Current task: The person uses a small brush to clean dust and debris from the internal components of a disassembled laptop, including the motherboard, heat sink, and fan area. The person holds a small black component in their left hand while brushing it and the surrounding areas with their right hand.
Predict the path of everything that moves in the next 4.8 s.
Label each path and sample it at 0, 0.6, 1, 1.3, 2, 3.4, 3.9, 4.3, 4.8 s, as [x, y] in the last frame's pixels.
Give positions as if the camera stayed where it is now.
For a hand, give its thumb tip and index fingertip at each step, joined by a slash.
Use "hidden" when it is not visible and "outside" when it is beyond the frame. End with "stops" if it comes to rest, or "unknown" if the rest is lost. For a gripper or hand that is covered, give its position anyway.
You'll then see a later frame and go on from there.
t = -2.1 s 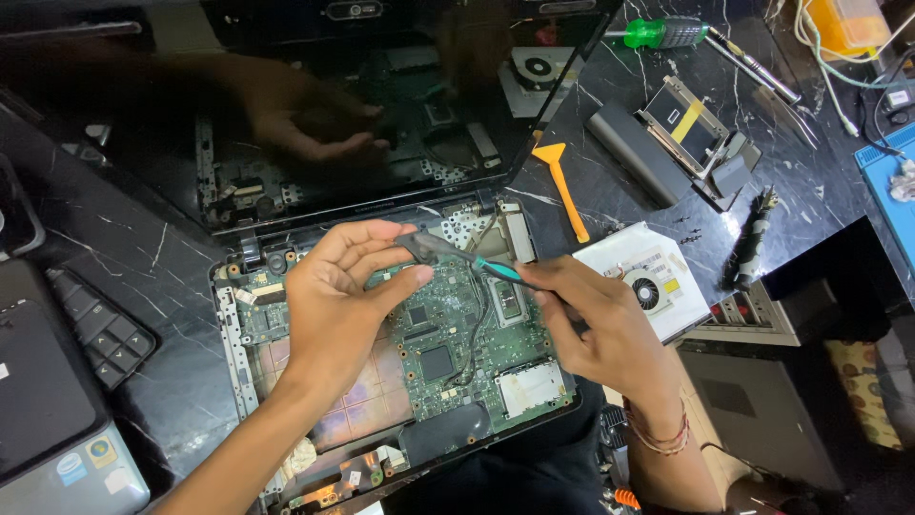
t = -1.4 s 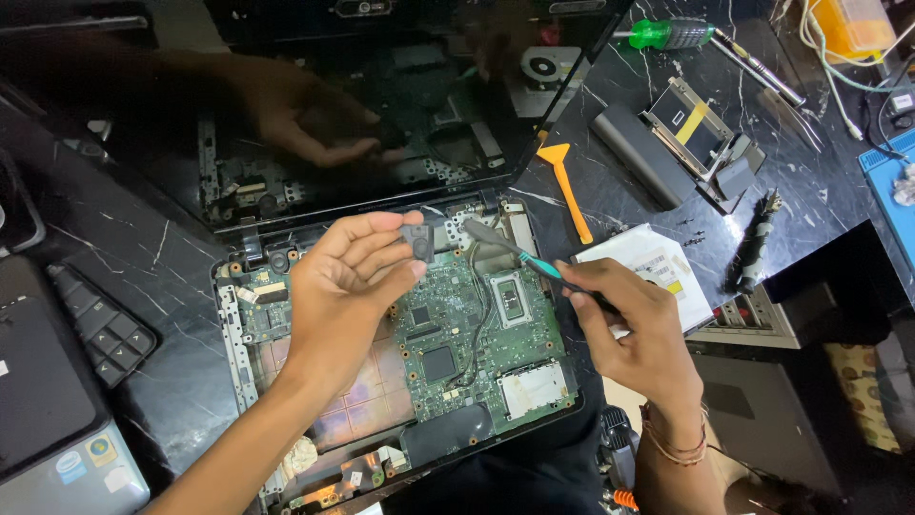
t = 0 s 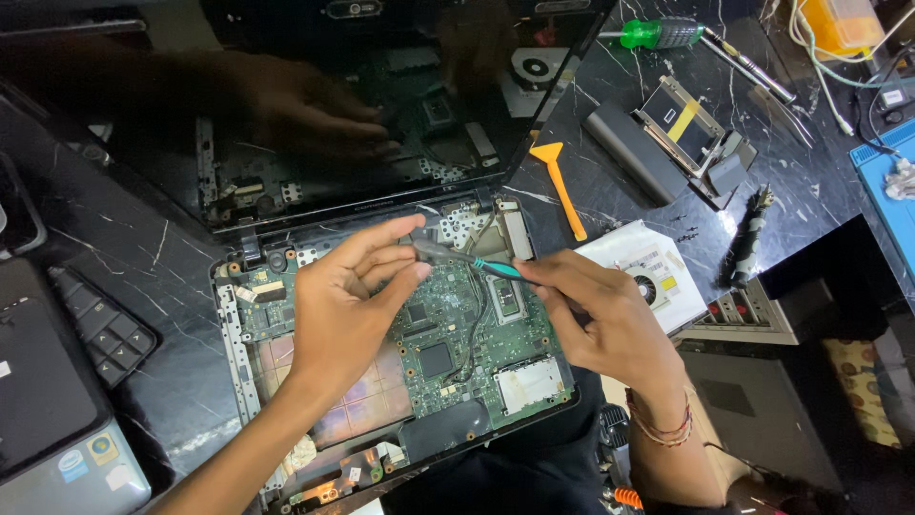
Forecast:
teal and black toothbrush: [500, 269] [509, 281] [514, 277] [507, 268] [543, 271] [512, 274] [509, 290] stops
right hand: [544, 288]/[518, 269] [555, 298]/[530, 281] [553, 298]/[531, 281] [551, 289]/[527, 270] [579, 295]/[558, 275] [550, 300]/[531, 277] [545, 321]/[527, 290] stops

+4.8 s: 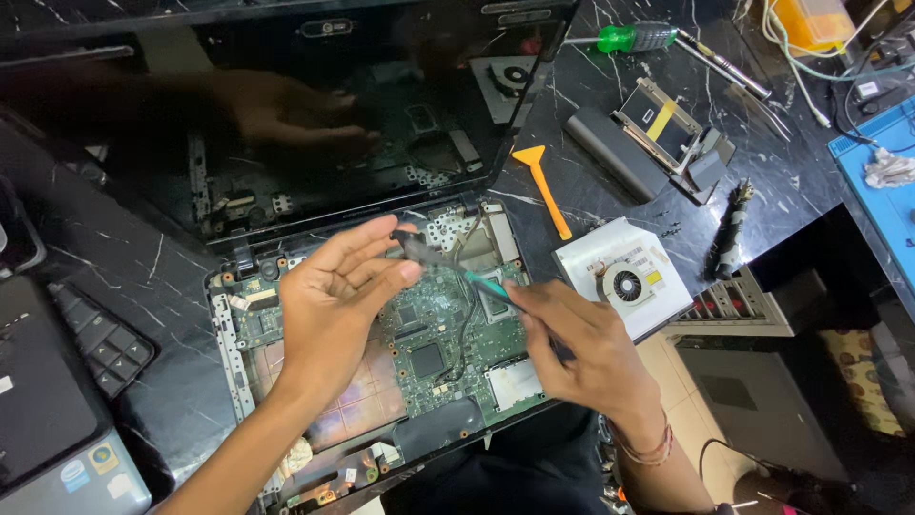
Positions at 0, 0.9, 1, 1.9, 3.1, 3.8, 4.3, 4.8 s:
teal and black toothbrush: [492, 288] [494, 272] [506, 282] [504, 282] [506, 287] [513, 292] [500, 274] [509, 269]
small black wired component: [409, 246] [415, 251] [417, 252] [419, 252] [416, 252] [413, 251] [427, 260] [422, 252]
left hand: [416, 271]/[396, 222] [420, 275]/[400, 228] [424, 278]/[407, 228] [425, 279]/[405, 229] [422, 282]/[401, 220] [419, 277]/[397, 220] [429, 286]/[409, 224] [417, 275]/[403, 218]
right hand: [528, 316]/[508, 285] [537, 303]/[517, 280] [548, 309]/[524, 287] [537, 313]/[512, 283] [544, 312]/[521, 284] [552, 318]/[532, 292] [539, 301]/[519, 276] [544, 297]/[524, 272]

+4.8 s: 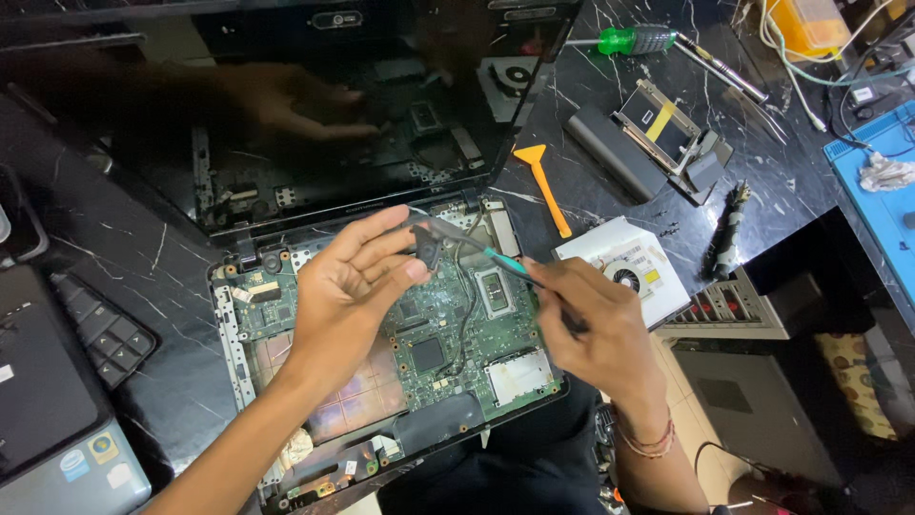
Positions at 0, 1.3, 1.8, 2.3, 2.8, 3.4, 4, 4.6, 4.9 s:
teal and black toothbrush: [510, 265] [517, 285] [544, 297] [534, 287] [511, 282] [508, 293] [520, 293] [522, 289] [511, 289]
small black wired component: [425, 246] [431, 254] [420, 260] [421, 261] [428, 271] [420, 260] [419, 263] [438, 259] [434, 260]
left hand: [420, 268]/[406, 212] [433, 280]/[415, 222] [418, 251]/[428, 237] [440, 284]/[418, 220] [438, 300]/[431, 229] [430, 293]/[425, 226] [437, 287]/[425, 239] [442, 286]/[428, 230] [426, 284]/[422, 220]
right hand: [545, 293]/[525, 268] [557, 311]/[535, 290] [578, 317]/[557, 299] [570, 314]/[545, 293] [552, 302]/[526, 292] [543, 311]/[522, 301] [559, 309]/[533, 294] [561, 312]/[533, 289] [545, 317]/[520, 297]

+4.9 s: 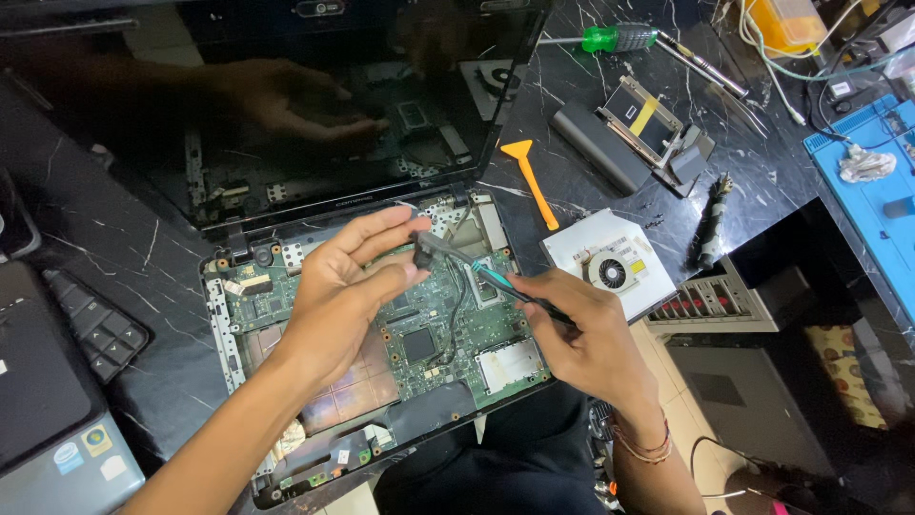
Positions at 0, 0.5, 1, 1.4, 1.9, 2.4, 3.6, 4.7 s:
teal and black toothbrush: [497, 278] [496, 282] [493, 294] [494, 284] [501, 299] [497, 287] [506, 293] [505, 286]
left hand: [414, 273]/[410, 213] [433, 287]/[413, 217] [425, 285]/[408, 217] [427, 290]/[411, 221] [430, 290]/[415, 222] [426, 288]/[413, 222] [420, 287]/[422, 228] [415, 283]/[421, 218]
right hand: [531, 304]/[506, 284] [531, 306]/[505, 289] [531, 316]/[504, 310] [528, 309]/[502, 299] [537, 321]/[512, 311] [532, 308]/[509, 297] [537, 309]/[515, 299] [533, 303]/[510, 287]

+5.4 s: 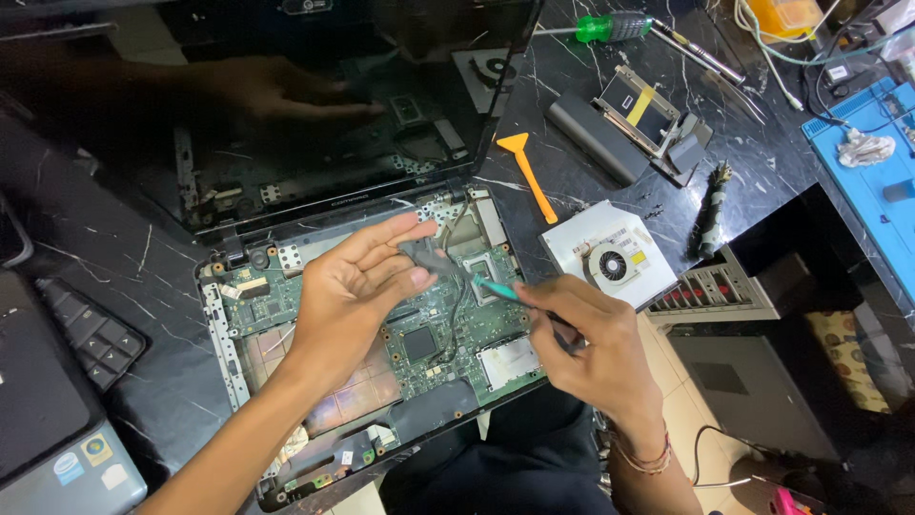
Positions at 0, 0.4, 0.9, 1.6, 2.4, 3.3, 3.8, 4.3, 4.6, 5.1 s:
teal and black toothbrush: [500, 290] [534, 276] [551, 252] [562, 267] [532, 259] [532, 239] [529, 259] [525, 226] [522, 224] [528, 220]
small black wired component: [419, 255] [425, 261] [448, 247] stops
left hand: [424, 278]/[415, 218] [436, 281]/[419, 220] [443, 254]/[428, 252] [491, 287]/[451, 234] [491, 291]/[453, 233] [484, 288]/[450, 234] [482, 287]/[450, 233] [482, 285]/[451, 222] [479, 274]/[438, 242] [473, 277]/[434, 245]
right hand: [538, 310]/[513, 301] [560, 298]/[540, 279] [576, 279]/[562, 261] [589, 296]/[580, 282] [572, 289]/[543, 258] [561, 276]/[546, 245] [564, 286]/[542, 258] [556, 255]/[539, 230] [551, 252]/[533, 230] [558, 250]/[540, 228]

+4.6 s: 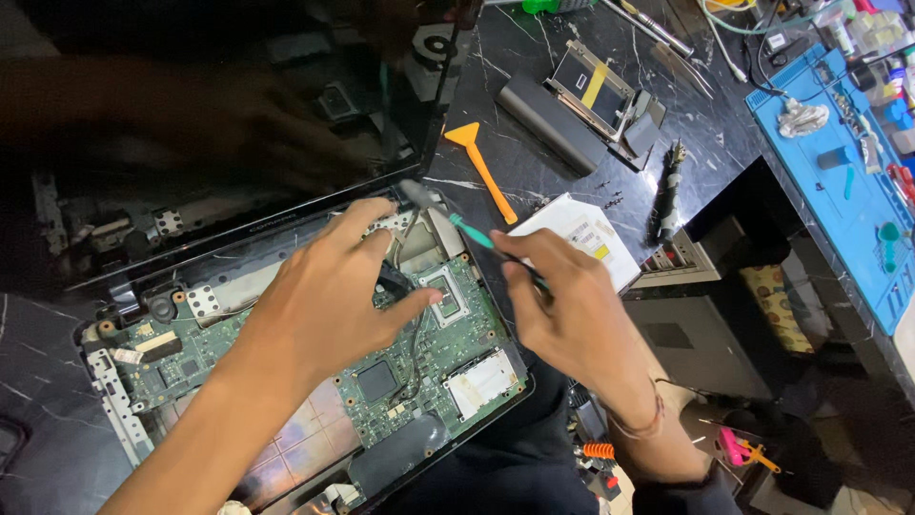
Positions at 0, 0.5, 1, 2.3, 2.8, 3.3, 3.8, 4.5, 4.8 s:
teal and black toothbrush: [478, 236] [484, 231] [485, 197] [481, 252] [481, 263] [474, 291] [491, 253] [464, 255] [470, 247]
left hand: [435, 294]/[384, 258] [428, 298]/[381, 262] [422, 306]/[380, 258] [409, 309]/[385, 202] stops
right hand: [512, 267]/[490, 241] [520, 264]/[498, 238] [529, 209]/[499, 195] [531, 261]/[501, 255] [530, 271]/[492, 262] [516, 326]/[498, 302] [534, 277]/[514, 261] [504, 267]/[479, 260] [514, 261]/[485, 246]

